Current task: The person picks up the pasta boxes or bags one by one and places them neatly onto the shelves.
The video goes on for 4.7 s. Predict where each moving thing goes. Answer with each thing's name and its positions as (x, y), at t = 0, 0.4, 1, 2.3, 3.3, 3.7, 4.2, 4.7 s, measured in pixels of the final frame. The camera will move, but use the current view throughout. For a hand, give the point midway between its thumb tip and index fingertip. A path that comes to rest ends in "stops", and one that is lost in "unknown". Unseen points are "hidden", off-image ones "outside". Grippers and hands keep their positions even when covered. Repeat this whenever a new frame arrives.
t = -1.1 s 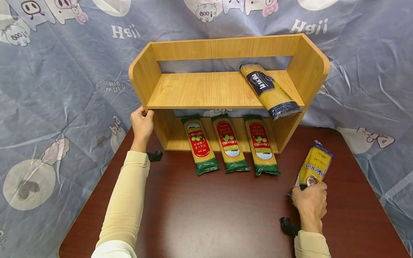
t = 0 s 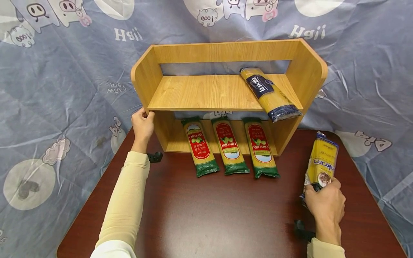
yellow and blue Ankara spaghetti bag: (321, 167) (328, 164) (345, 155) (367, 109) (305, 86) (282, 82) (256, 82) (234, 86)
right hand: (328, 182) (336, 179) (356, 176) (381, 135) (323, 101) (299, 97) (272, 93) (249, 96)

